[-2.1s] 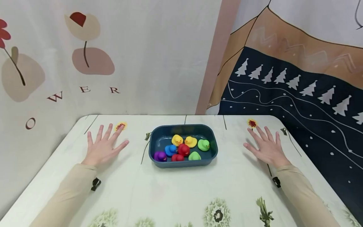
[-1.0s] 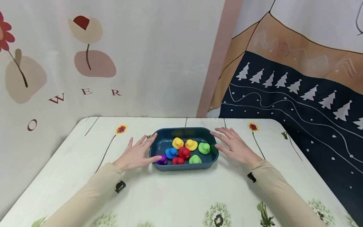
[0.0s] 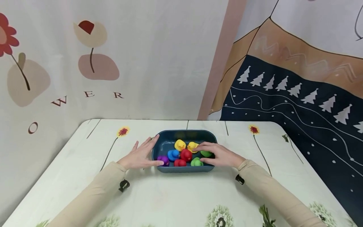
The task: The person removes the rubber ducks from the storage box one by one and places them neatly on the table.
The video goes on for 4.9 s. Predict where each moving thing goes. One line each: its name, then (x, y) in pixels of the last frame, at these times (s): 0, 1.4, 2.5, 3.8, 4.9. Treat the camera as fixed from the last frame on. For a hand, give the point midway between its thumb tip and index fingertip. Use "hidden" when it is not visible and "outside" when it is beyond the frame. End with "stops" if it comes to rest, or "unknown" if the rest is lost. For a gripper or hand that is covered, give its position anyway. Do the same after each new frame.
green rubber duck: (197, 163) (197, 158) (209, 145) (231, 136) (227, 140)
right hand: (192, 157) (194, 157) (206, 145) (228, 136) (224, 138)

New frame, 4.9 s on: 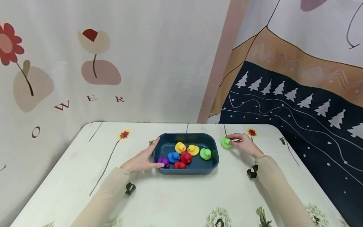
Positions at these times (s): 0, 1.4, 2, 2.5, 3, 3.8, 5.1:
right hand: (223, 140) (220, 136) (208, 139) (198, 144) (189, 148) (181, 155) (182, 153)

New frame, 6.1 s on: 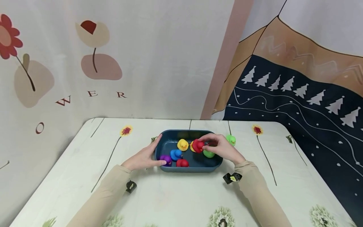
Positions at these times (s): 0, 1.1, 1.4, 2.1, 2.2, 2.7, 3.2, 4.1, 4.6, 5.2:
red rubber duck: (198, 146) (215, 140) (219, 140) (228, 140) (229, 140) (236, 141) (241, 140) stops
right hand: (195, 144) (213, 138) (217, 138) (226, 138) (227, 138) (233, 139) (239, 139) (241, 139) (241, 139) (242, 136)

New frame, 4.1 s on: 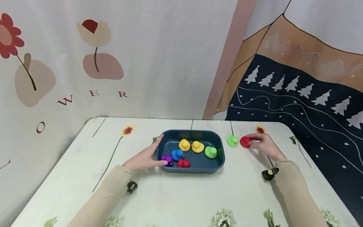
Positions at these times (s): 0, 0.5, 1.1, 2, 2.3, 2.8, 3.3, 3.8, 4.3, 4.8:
right hand: (244, 140) (244, 140) (245, 137) (227, 138) (221, 138) (211, 139) (202, 143) (192, 148) (182, 156) (179, 162)

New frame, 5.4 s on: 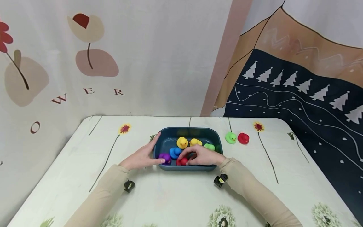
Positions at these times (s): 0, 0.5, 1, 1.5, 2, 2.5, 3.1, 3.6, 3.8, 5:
red rubber duck: (182, 162) (183, 160) (188, 154) (196, 150) (206, 147) (215, 144) (227, 141) (238, 138) (242, 137) (256, 135)
right hand: (178, 162) (178, 159) (184, 152) (191, 148) (201, 145) (211, 141) (223, 139) (234, 135) (239, 134) (253, 131)

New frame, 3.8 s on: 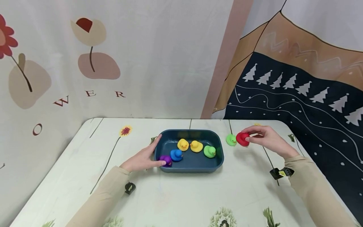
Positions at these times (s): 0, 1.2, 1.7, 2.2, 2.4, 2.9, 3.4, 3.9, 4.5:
red rubber duck: (243, 139) (256, 137) (257, 137) (256, 139) stops
right hand: (240, 135) (253, 133) (254, 134) (254, 136) (254, 136) (253, 138) (254, 134) (247, 131) (234, 133)

